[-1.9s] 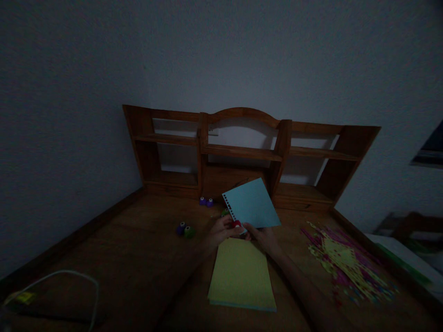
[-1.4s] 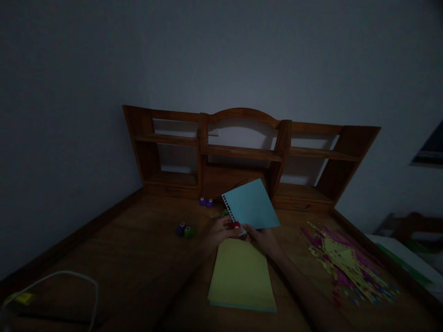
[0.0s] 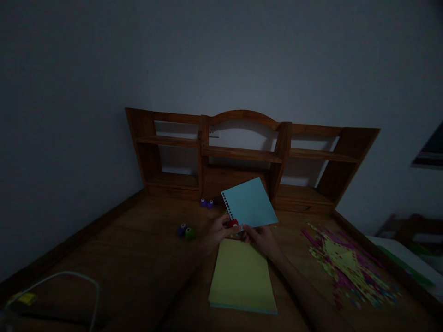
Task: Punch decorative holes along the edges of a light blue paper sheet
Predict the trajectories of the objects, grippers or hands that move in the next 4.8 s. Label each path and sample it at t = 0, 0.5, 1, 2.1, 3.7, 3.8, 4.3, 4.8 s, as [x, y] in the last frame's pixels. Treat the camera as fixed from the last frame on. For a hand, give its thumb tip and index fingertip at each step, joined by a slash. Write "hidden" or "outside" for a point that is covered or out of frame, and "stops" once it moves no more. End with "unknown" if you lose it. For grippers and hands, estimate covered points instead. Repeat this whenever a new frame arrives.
light blue paper sheet: [249, 203] [252, 202] [254, 200] [245, 201] [238, 201] [239, 200] [242, 199] [243, 199]
left hand: [241, 228]/[239, 221] [244, 233]/[244, 224] [238, 225]/[240, 225] [241, 224]/[239, 226] [239, 221]/[232, 228] [238, 219]/[231, 230] [233, 216]/[228, 224] [228, 213]/[223, 224]
right hand: [246, 225]/[245, 235] [247, 224]/[248, 231] [251, 220]/[250, 234] [254, 218]/[253, 226] [251, 222]/[249, 227] [252, 221]/[250, 226] [255, 219]/[253, 225] [255, 219]/[253, 225]

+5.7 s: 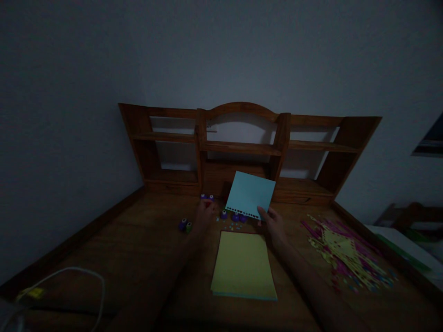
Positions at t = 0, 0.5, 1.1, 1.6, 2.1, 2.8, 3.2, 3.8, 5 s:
light blue paper sheet: [250, 195] [250, 196] [249, 196] [246, 197] [246, 197] [271, 190] [271, 189] [262, 190] [271, 194]
green craft punch: hidden hidden hidden hidden hidden [226, 208] [226, 208] [228, 206] [234, 213]
left hand: [214, 202]/[214, 203] [211, 214]/[210, 211] [215, 207]/[214, 204] [218, 200]/[221, 204] [220, 200]/[223, 208] [225, 212]/[225, 206] [227, 213]/[227, 206] [230, 210]/[229, 205] [241, 221]/[240, 210]
right hand: [261, 208]/[258, 212] [261, 209]/[258, 212] [260, 209]/[257, 211] [258, 209]/[255, 210] [258, 209]/[255, 211] [274, 205]/[272, 208] [276, 203]/[273, 204] [263, 208]/[263, 205] [259, 208]/[256, 214]

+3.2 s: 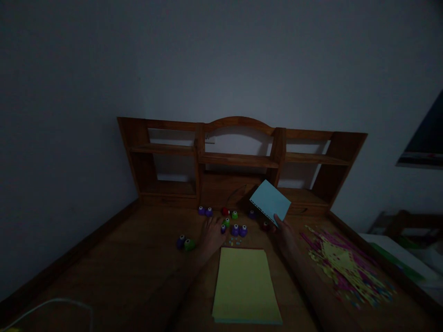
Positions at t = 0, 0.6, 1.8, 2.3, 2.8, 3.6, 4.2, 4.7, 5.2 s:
light blue paper sheet: [270, 202] [262, 204] [271, 208] [264, 211] [263, 212] [251, 220] [255, 212] stops
green craft punch: [226, 222] [228, 221] [235, 228] [238, 232] stops
left hand: [227, 228]/[227, 220] [230, 225]/[229, 219] [243, 237]/[240, 225] [245, 241]/[241, 231] [246, 244]/[242, 232] [246, 242]/[244, 232] stops
right hand: [276, 216]/[272, 217] [263, 222]/[264, 219] [259, 223]/[257, 229] [254, 229]/[254, 229] [254, 229]/[252, 233] [251, 230]/[250, 232] [249, 233]/[248, 233] stops

